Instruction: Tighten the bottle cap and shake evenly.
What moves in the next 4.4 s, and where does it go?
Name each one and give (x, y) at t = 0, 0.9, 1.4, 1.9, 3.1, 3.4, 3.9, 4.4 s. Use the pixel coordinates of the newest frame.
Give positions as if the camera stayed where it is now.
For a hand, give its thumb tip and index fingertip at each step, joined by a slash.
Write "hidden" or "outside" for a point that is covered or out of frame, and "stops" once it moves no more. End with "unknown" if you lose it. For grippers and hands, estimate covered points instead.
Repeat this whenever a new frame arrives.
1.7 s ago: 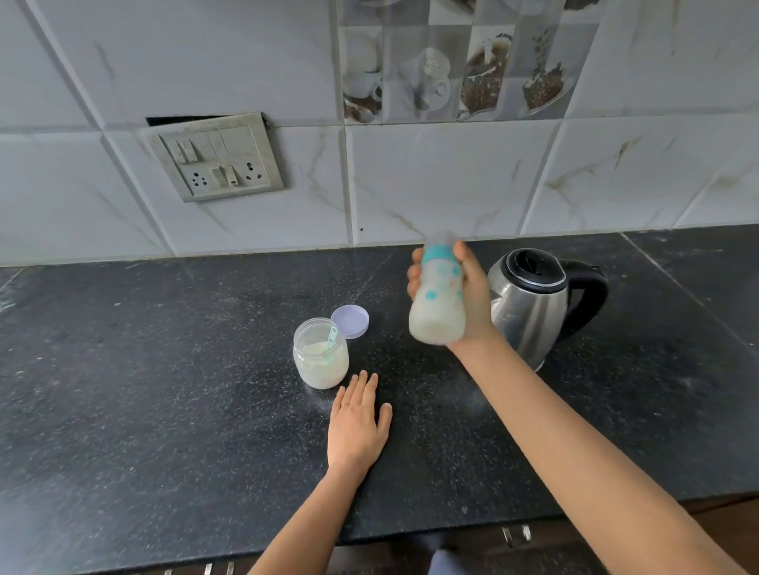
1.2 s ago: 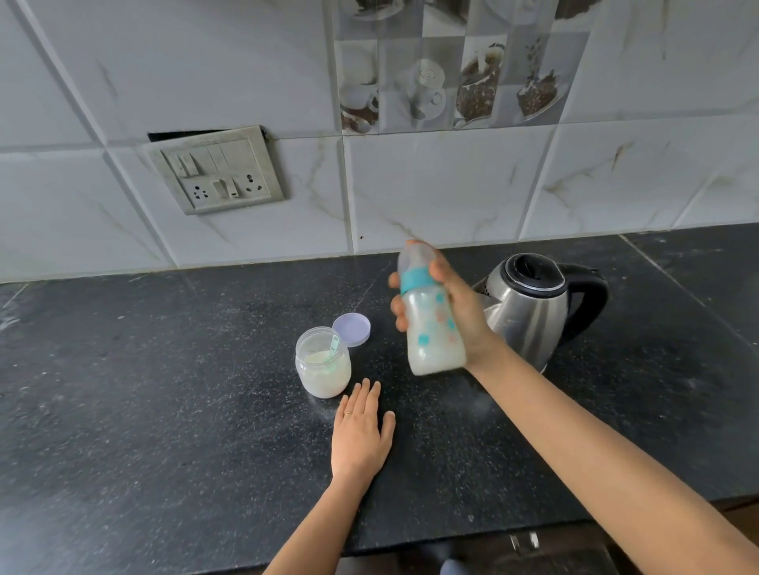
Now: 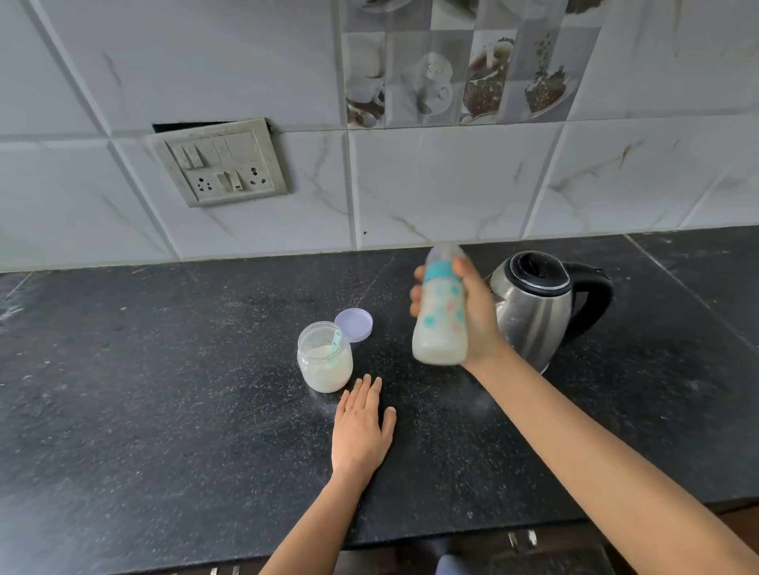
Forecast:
baby bottle with teal collar: (441, 308) (437, 299) (434, 301) (426, 305) (431, 297) (432, 285) (427, 297) (429, 303)
right hand: (446, 260)/(428, 261) (445, 249)/(418, 261) (439, 250)/(411, 259) (436, 255)/(413, 267) (441, 246)/(413, 257) (439, 239)/(424, 250) (428, 246)/(410, 247) (421, 259)/(412, 249)

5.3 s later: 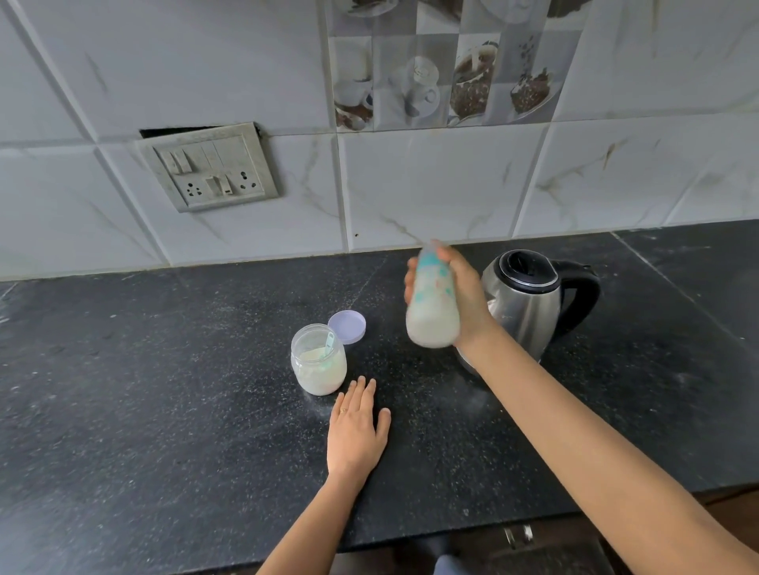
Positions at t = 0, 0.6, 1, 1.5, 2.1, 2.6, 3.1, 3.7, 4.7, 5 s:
baby bottle with teal collar: (433, 299) (429, 300) (413, 325) (415, 305) (412, 303) (417, 312) (415, 306) (418, 287) (417, 301) (426, 309)
right hand: (430, 253)/(418, 259) (430, 255)/(418, 267) (398, 276)/(385, 264) (419, 268)/(406, 280) (410, 259)/(394, 266) (404, 259)/(382, 266) (415, 258)/(387, 258) (418, 237)/(401, 251) (419, 254)/(397, 263) (422, 255)/(402, 264)

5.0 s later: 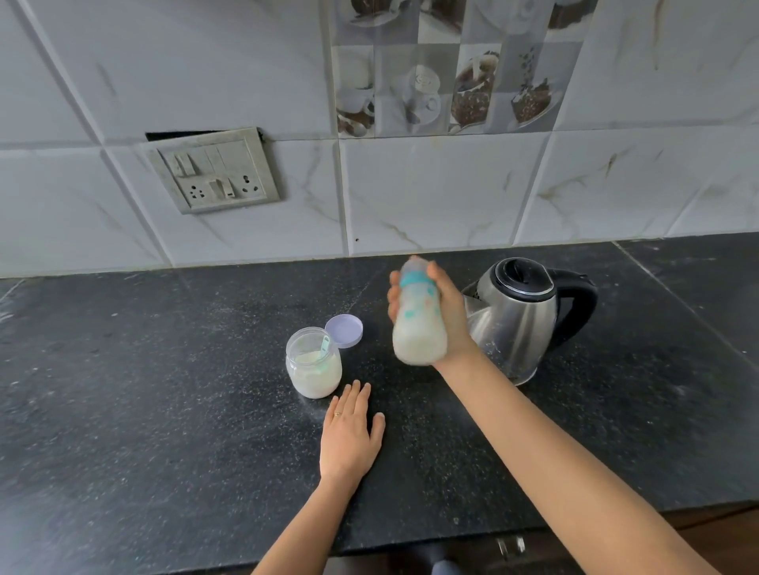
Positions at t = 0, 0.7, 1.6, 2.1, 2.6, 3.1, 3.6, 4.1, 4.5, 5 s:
baby bottle with teal collar: (419, 314) (423, 306) (415, 315) (424, 290) (412, 300) (429, 309) (439, 284) (433, 301) (432, 292) (424, 310)
right hand: (415, 260)/(396, 269) (432, 266)/(413, 270) (409, 261)/(392, 264) (414, 248)/(397, 257) (415, 246)/(390, 257) (419, 257)/(400, 260) (449, 244)/(422, 249) (436, 245)/(409, 250) (443, 251)/(421, 261) (418, 251)/(393, 250)

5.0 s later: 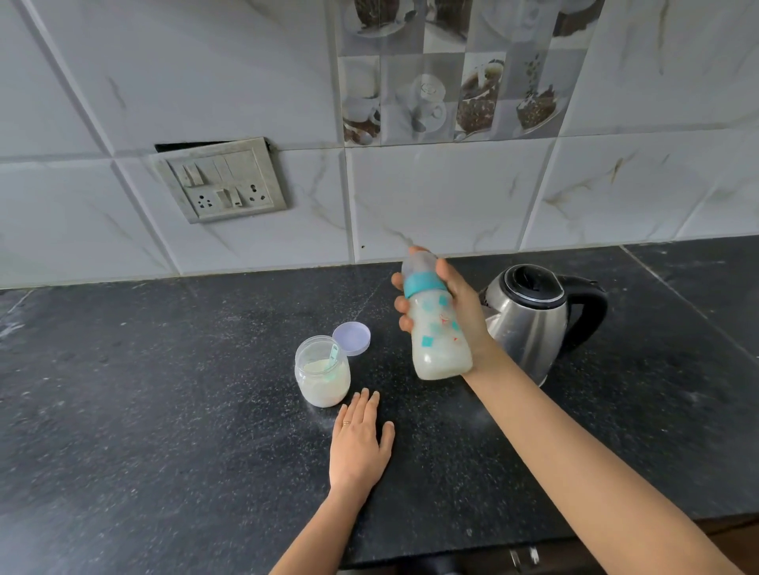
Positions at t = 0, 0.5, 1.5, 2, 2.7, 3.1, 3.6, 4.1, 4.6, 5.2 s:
baby bottle with teal collar: (435, 319) (438, 297) (435, 299) (435, 315) (428, 311) (435, 306) (455, 300) (453, 307) (446, 293) (438, 308)
right hand: (429, 260)/(403, 259) (446, 255)/(421, 266) (440, 255)/(414, 269) (428, 259)/(398, 262) (430, 259)/(415, 252) (443, 264)/(417, 268) (446, 251)/(412, 249) (440, 257)/(405, 264) (455, 254)/(419, 261) (445, 264)/(412, 265)

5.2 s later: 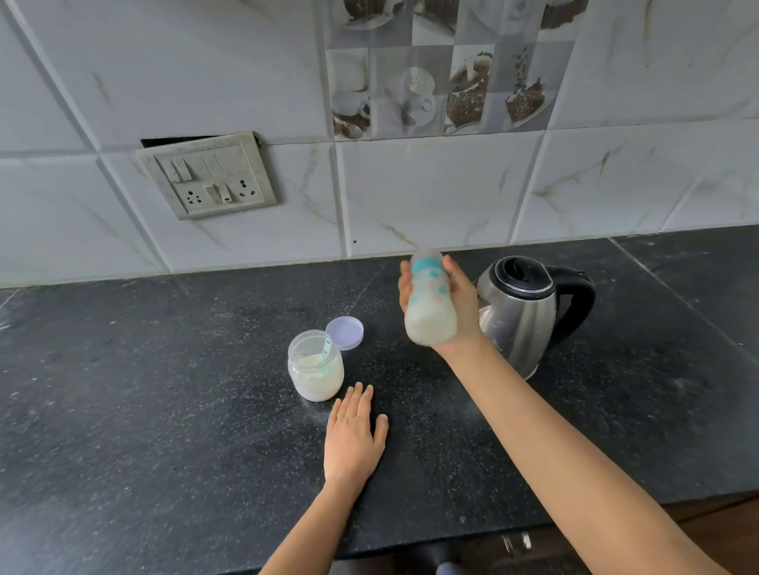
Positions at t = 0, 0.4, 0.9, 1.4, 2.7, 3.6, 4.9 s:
baby bottle with teal collar: (429, 300) (436, 296) (416, 315) (425, 302) (425, 315) (421, 303) (428, 286)
right hand: (435, 256)/(403, 257) (435, 258)/(399, 260) (408, 266)/(378, 273) (410, 261)/(379, 269) (406, 267)/(372, 267) (409, 252)/(377, 256) (423, 239)/(383, 247)

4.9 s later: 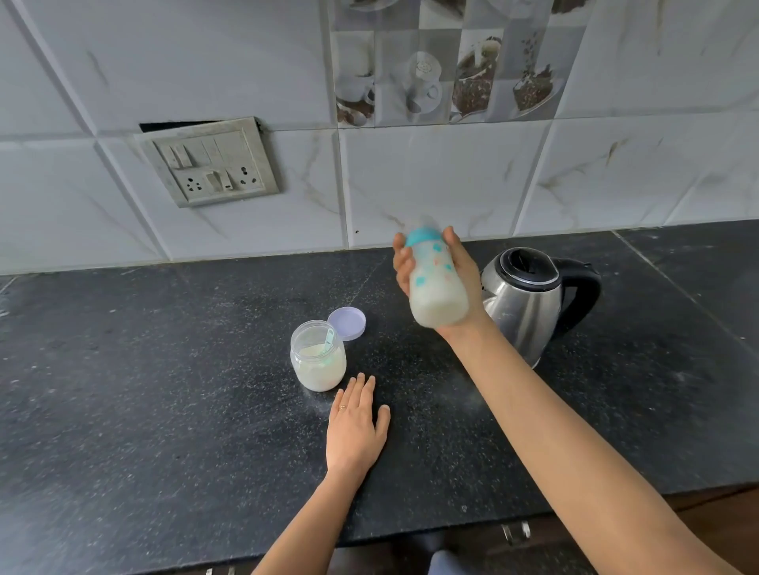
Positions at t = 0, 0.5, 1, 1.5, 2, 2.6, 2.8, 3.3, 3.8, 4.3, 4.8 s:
baby bottle with teal collar: (434, 276) (436, 272) (432, 265) (435, 275) (429, 278) (425, 287) (422, 286) (432, 276) (433, 277) (434, 272) (436, 300)
right hand: (431, 228)/(389, 236) (435, 225)/(387, 237) (433, 225)/(388, 235) (429, 229)/(392, 232) (430, 237)/(394, 241) (428, 241)/(401, 251) (434, 249)/(408, 250) (438, 241)/(410, 240) (440, 244)/(407, 247) (442, 235)/(410, 237) (429, 259)/(396, 262)

